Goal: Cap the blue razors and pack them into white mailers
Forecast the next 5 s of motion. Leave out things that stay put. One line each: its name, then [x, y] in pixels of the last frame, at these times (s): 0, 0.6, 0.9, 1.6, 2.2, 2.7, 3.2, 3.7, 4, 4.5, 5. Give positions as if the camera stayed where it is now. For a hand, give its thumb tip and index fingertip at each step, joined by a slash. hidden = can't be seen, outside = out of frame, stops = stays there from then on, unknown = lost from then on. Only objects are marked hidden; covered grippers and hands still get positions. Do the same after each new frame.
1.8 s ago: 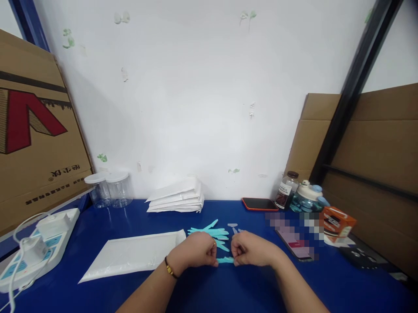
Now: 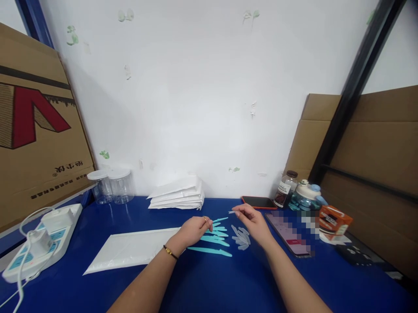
left hand: [212, 220]/[211, 232] [215, 225]/[214, 238] [219, 260]/[219, 256] [209, 251]/[209, 250] [210, 242]/[211, 239] [213, 247]/[212, 248] [212, 248]/[211, 248] [217, 253]/[216, 251] [207, 232]/[209, 229] [206, 229]/[206, 232] [213, 222]/[213, 228]
right hand: [237, 212]/[233, 211] [228, 226]/[225, 226] [243, 241]/[241, 240] [237, 254]/[238, 253] [250, 239]/[246, 240] [240, 251]/[238, 246] [240, 251]/[238, 249] [235, 253]/[235, 252] [253, 229]/[250, 230] [245, 240]/[242, 240] [241, 212]/[238, 208]

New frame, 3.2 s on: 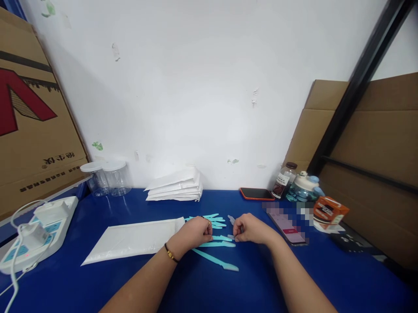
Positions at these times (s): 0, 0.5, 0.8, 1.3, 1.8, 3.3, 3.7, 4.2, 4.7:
left hand: [210, 239]/[209, 238] [215, 243]/[214, 241] [205, 223]/[207, 220] [204, 220]/[204, 223] [211, 214]/[211, 219] [206, 225]/[207, 223] [206, 224]/[206, 224] stops
right hand: [238, 241]/[236, 239] [233, 243]/[232, 241] [251, 219]/[247, 220] [243, 230]/[239, 231] [239, 203]/[237, 200] [233, 225]/[231, 225] [235, 228]/[230, 224] [235, 225]/[232, 224] [230, 225]/[229, 224]

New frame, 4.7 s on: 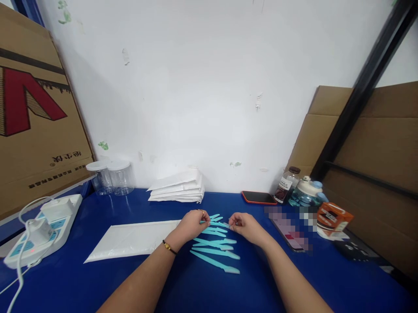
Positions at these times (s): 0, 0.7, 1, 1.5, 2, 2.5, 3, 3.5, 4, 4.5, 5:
clear plastic razor caps: [228, 226] [244, 225] [234, 222] [226, 226] [223, 230] [231, 221] [226, 232] [242, 223] [231, 224] [253, 232] [232, 224]
left hand: [209, 224]/[209, 224] [205, 232]/[206, 232] [208, 227]/[208, 230] [208, 226]/[208, 227] [211, 232]/[211, 232] [206, 228]/[206, 228] [209, 231]/[208, 232] [203, 220]/[203, 221] [207, 221]/[205, 226] [209, 223]/[208, 221] [205, 221]/[206, 226]
right hand: [232, 228]/[230, 227] [248, 224]/[249, 225] [242, 226]/[242, 227] [232, 227]/[230, 230] [228, 229]/[226, 234] [236, 222]/[235, 225] [230, 231]/[229, 235] [245, 223]/[244, 222] [235, 222]/[232, 227] [242, 218]/[237, 217] [239, 224]/[234, 226]

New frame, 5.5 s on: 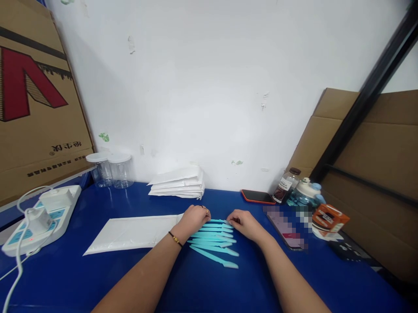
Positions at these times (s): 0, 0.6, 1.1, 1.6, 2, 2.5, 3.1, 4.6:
white bubble mailer: [137, 233] [137, 233] [137, 233] [137, 233] [137, 233] [137, 233] [141, 238] [207, 241]
bunch of blue razors: [214, 239] [214, 239] [224, 237] [226, 216] [218, 246] outside [282, 296] [309, 254]
left hand: [207, 217]/[207, 222] [210, 219]/[210, 224] [219, 250]/[221, 232] [223, 228]/[224, 219] [225, 239]/[227, 229] outside [148, 263]/[159, 218] [224, 259]/[207, 222]
right hand: [233, 221]/[228, 225] [229, 222]/[224, 226] [241, 209]/[237, 206] [251, 196]/[239, 187] [211, 233]/[200, 231] outside [265, 269]/[261, 259] [302, 211]/[275, 203]

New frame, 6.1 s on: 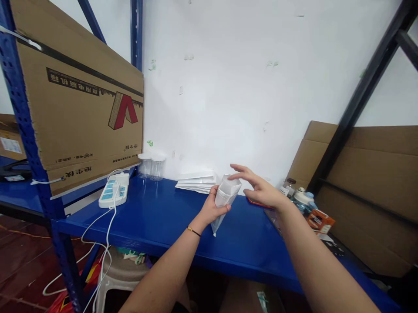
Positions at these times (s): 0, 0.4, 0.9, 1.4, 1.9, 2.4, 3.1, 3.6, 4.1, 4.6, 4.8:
white bubble mailer: [223, 202] [234, 212] [231, 224] [230, 232] [230, 232] [231, 223] [242, 228] [234, 202] [232, 195] stops
left hand: [230, 207]/[223, 188] [234, 192]/[231, 184] [224, 238]/[224, 236] [219, 254]/[216, 252] [218, 261]/[225, 260] [224, 243]/[228, 239] [201, 231]/[203, 217] [202, 234]/[205, 224] [201, 241]/[206, 228] [201, 238]/[204, 222] [199, 216]/[197, 207]
right hand: [240, 190]/[232, 180] [242, 190]/[244, 189] [240, 246]/[232, 243] [237, 255]/[239, 258] [230, 264]/[224, 259] [243, 249]/[234, 242] [239, 241]/[236, 223] [230, 207]/[228, 199] [227, 198]/[227, 193] [210, 174]/[207, 174] [207, 176]/[204, 175]

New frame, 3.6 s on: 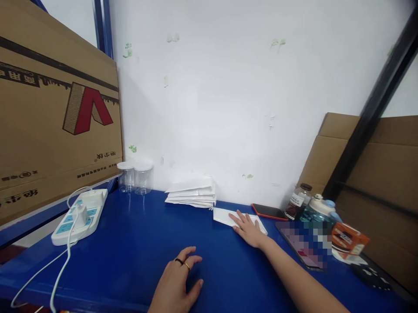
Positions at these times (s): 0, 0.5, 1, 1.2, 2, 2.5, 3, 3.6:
white bubble mailer: [239, 221] [235, 208] stops
white bubble mailer: [189, 184] [189, 184] [186, 182] [187, 191] [234, 218] [208, 212] [200, 195] [170, 189]
bunch of blue razors: hidden hidden hidden hidden [249, 277] [238, 241] [227, 240] [227, 243]
left hand: [197, 280]/[202, 261] [197, 288]/[204, 265] [197, 286]/[200, 258] [192, 254]/[191, 235] [262, 225]/[246, 201] [214, 204]/[207, 195] [214, 190]/[204, 181] [175, 182]/[169, 175]
right hand: [234, 226]/[230, 215] [229, 213]/[228, 204] [207, 184]/[203, 184] [202, 192]/[198, 189] [249, 244]/[241, 243] [248, 226]/[245, 239] [246, 231]/[245, 239] [244, 231]/[242, 236]

